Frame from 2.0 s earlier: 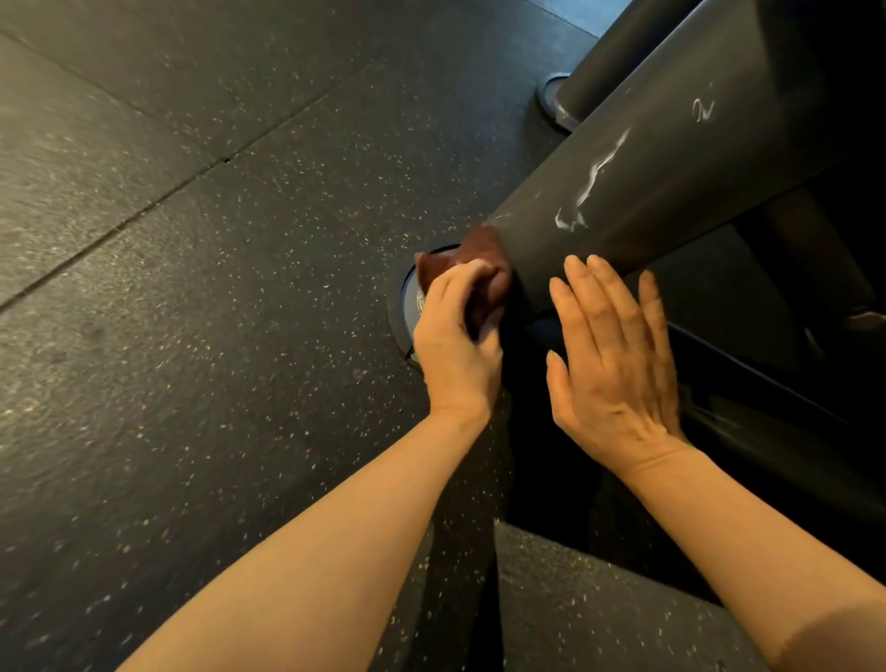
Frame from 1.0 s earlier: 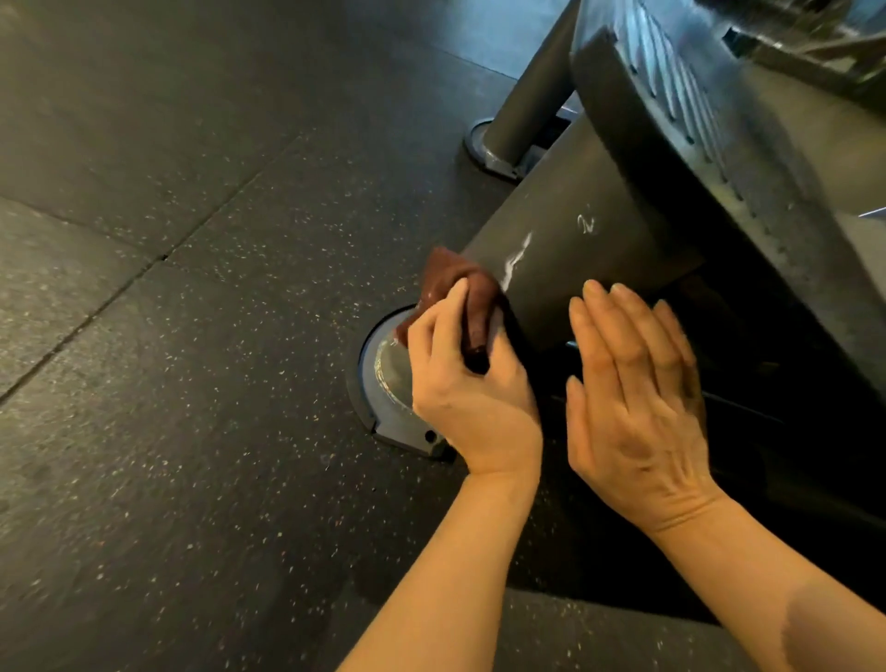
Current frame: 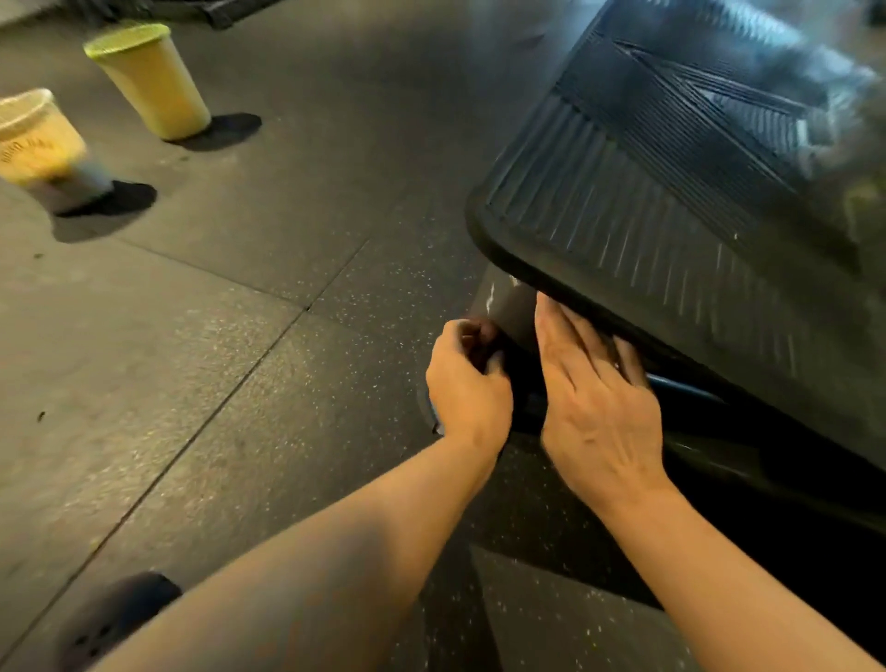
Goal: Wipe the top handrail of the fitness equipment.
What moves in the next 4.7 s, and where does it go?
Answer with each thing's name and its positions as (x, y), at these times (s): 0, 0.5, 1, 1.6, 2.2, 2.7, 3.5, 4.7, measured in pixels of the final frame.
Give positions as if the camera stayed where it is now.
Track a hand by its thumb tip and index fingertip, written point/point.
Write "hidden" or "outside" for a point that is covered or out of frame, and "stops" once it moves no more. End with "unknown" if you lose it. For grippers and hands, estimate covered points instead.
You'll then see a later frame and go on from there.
reddish-brown cleaning cloth: (479, 338) (490, 296) (489, 279) (465, 325) (445, 284) (480, 290) (443, 365) (434, 350)
left hand: (492, 359)/(490, 325) (500, 325)/(491, 279) (518, 313)/(515, 266) (481, 335)/(466, 301) (454, 301)/(449, 279) (494, 336)/(476, 286) (448, 383)/(443, 356) (432, 368)/(444, 347)
right hand: (564, 371)/(555, 294) (546, 373)/(549, 334) (536, 355)/(555, 326) (550, 379)/(544, 351) (510, 362)/(514, 337) (516, 362)/(519, 343) (481, 382)/(483, 360) (526, 375)/(487, 307)

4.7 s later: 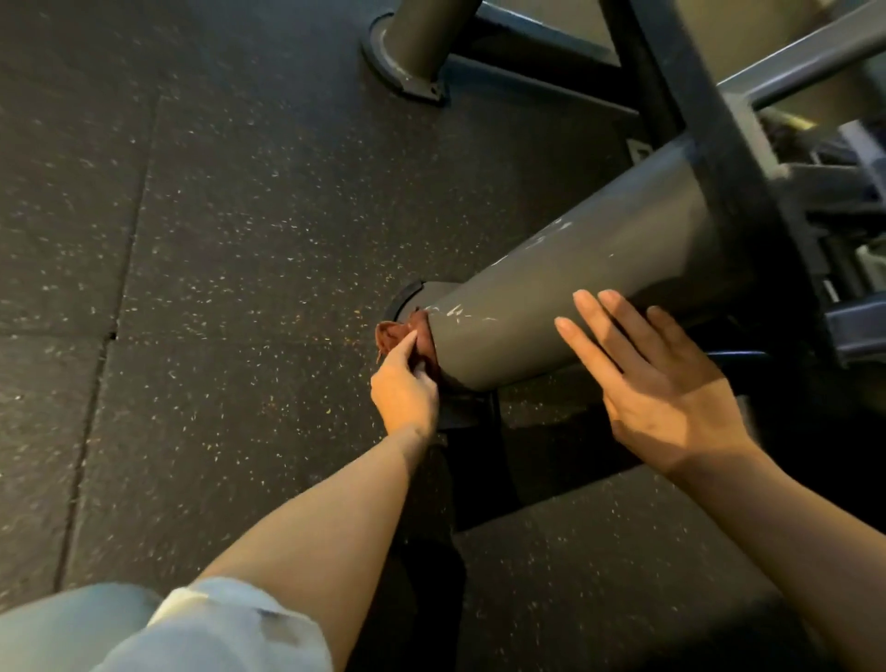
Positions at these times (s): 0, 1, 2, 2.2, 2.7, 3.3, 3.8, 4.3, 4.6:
reddish-brown cleaning cloth: (406, 341) (464, 322) (414, 296) (447, 284) (407, 304) (411, 339) (429, 309) (381, 342) (447, 341)
left hand: (418, 365)/(414, 333) (482, 338)/(465, 305) (438, 311)/(438, 285) (479, 324)/(482, 280) (422, 326)/(427, 295) (425, 380)/(431, 350) (434, 302)/(437, 291) (379, 332)/(393, 303) (424, 323)/(433, 272)
right hand: (630, 367)/(575, 303) (546, 377)/(539, 348) (537, 385)/(532, 351) (535, 389)/(532, 351) (486, 365)/(478, 319) (502, 369)/(499, 324) (432, 386)/(460, 359) (415, 335)/(414, 305) (493, 317)/(476, 313)

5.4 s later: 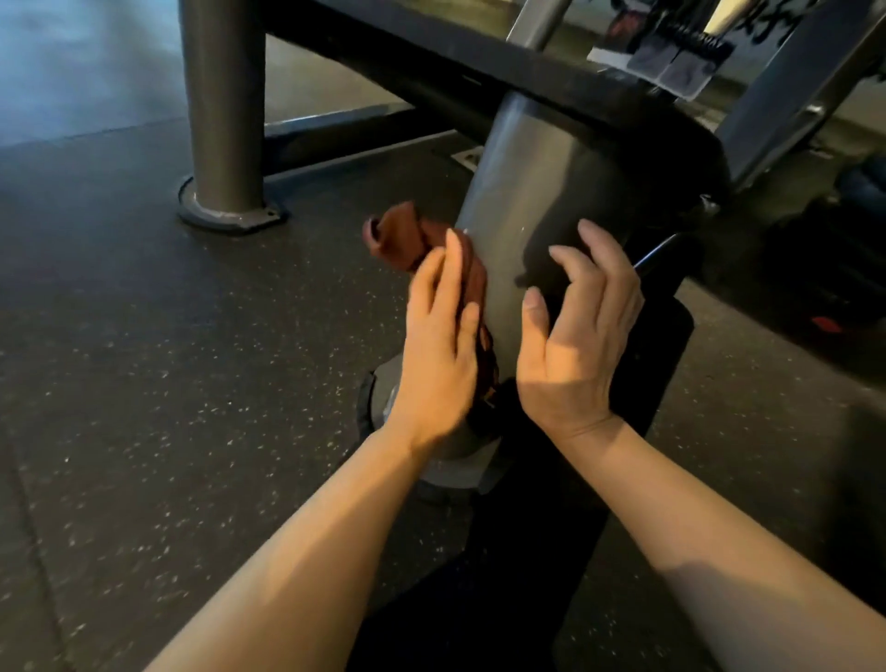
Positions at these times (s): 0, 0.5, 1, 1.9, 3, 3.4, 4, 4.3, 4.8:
reddish-brown cleaning cloth: (436, 263) (485, 230) (506, 221) (404, 348) (522, 251) (562, 191) (399, 242) (404, 177) (438, 204)
left hand: (469, 304)/(451, 240) (497, 213)/(478, 146) (512, 192)/(475, 132) (427, 350)/(420, 306) (446, 254)/(469, 188) (439, 271)/(475, 203) (375, 238)/(394, 221) (398, 151)/(412, 142) (439, 211)/(453, 191)
right hand: (537, 285)/(557, 250) (581, 281)/(603, 246) (577, 282)/(587, 236) (500, 334)/(502, 302) (496, 325)/(491, 249) (544, 234)/(555, 175) (382, 277)/(383, 245) (401, 230)/(438, 188) (480, 287)/(517, 226)

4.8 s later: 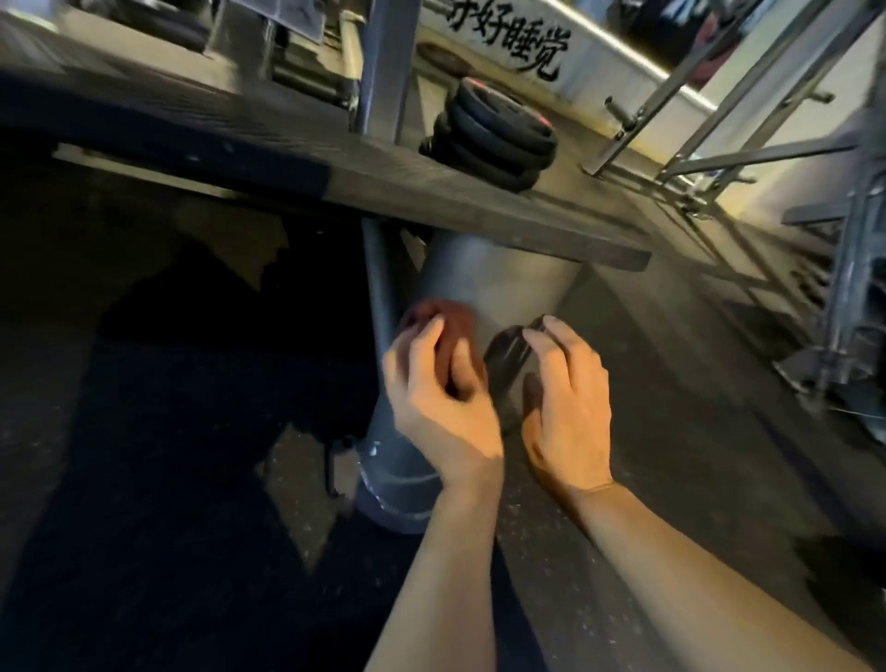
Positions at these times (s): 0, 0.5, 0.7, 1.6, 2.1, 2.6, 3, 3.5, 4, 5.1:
reddish-brown cleaning cloth: (442, 335) (466, 383) (473, 338) (429, 375) (412, 389) (424, 429) (354, 451) (370, 462) (383, 427) (342, 442)
left hand: (459, 344)/(447, 317) (468, 414)/(471, 383) (469, 377)/(479, 341) (417, 387)/(426, 361) (421, 427)/(427, 400) (431, 462)/(441, 430) (367, 469)/(358, 439) (364, 477)/(366, 436) (373, 444)/(374, 407) (337, 454)/(324, 417)
right hand: (534, 384)/(531, 328) (497, 397)/(511, 366) (505, 414)/(504, 371) (470, 439)/(466, 403) (455, 471)/(460, 437) (458, 497)/(463, 463) (437, 514)/(439, 464) (428, 495)/(438, 454) (427, 499)/(440, 453) (426, 524)/(437, 475)

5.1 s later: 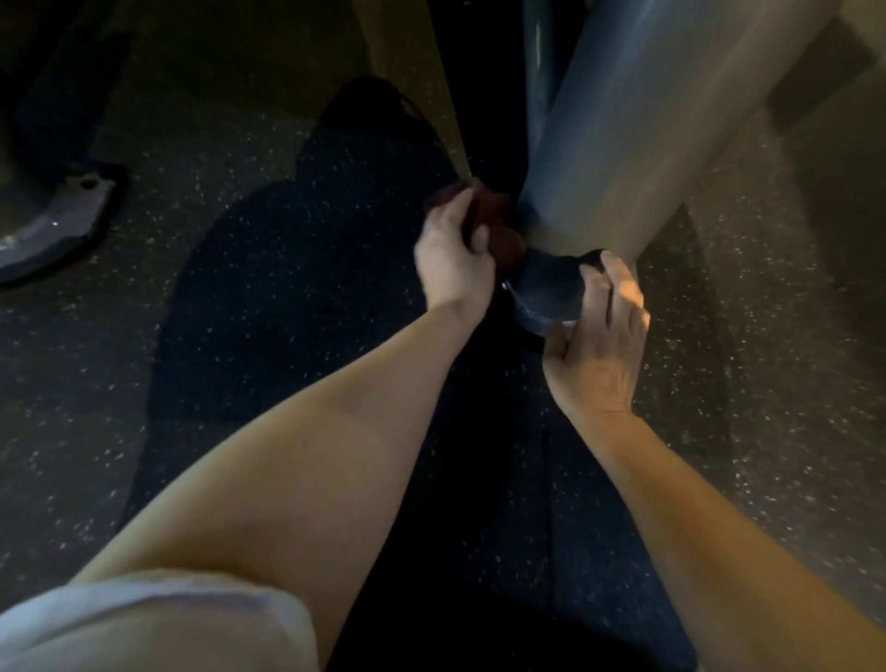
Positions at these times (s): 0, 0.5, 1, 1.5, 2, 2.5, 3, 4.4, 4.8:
reddish-brown cleaning cloth: (482, 222) (494, 247) (525, 330) (585, 289) (553, 300) (568, 204) (538, 240) (144, 204) (298, 213)
left hand: (476, 233)/(464, 192) (489, 276)/(502, 232) (523, 330)/(536, 301) (503, 291)/(514, 253) (548, 268)/(550, 263) (584, 214)/(571, 171) (561, 253)/(540, 208) (100, 200)/(75, 149) (291, 191)/(254, 183)
right hand: (570, 318)/(590, 269) (554, 302)/(583, 259) (516, 369)/(538, 292) (570, 319)/(561, 274) (542, 331)/(564, 266) (602, 240)/(632, 199) (627, 246)/(643, 186) (190, 185)/(184, 180) (334, 117)/(334, 126)

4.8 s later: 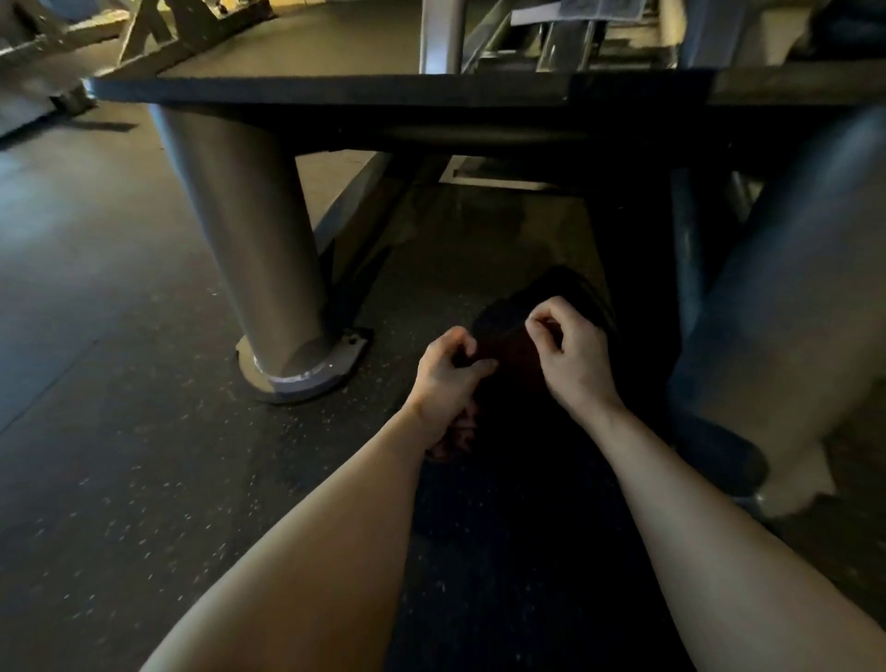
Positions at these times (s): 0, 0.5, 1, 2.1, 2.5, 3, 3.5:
reddish-brown cleaning cloth: (496, 381) (601, 431) hidden hidden hidden hidden hidden
left hand: (492, 365)/(472, 362) (580, 417)/(573, 410) outside unknown
right hand: (529, 321)/(528, 326) (661, 448)/(647, 438) unknown

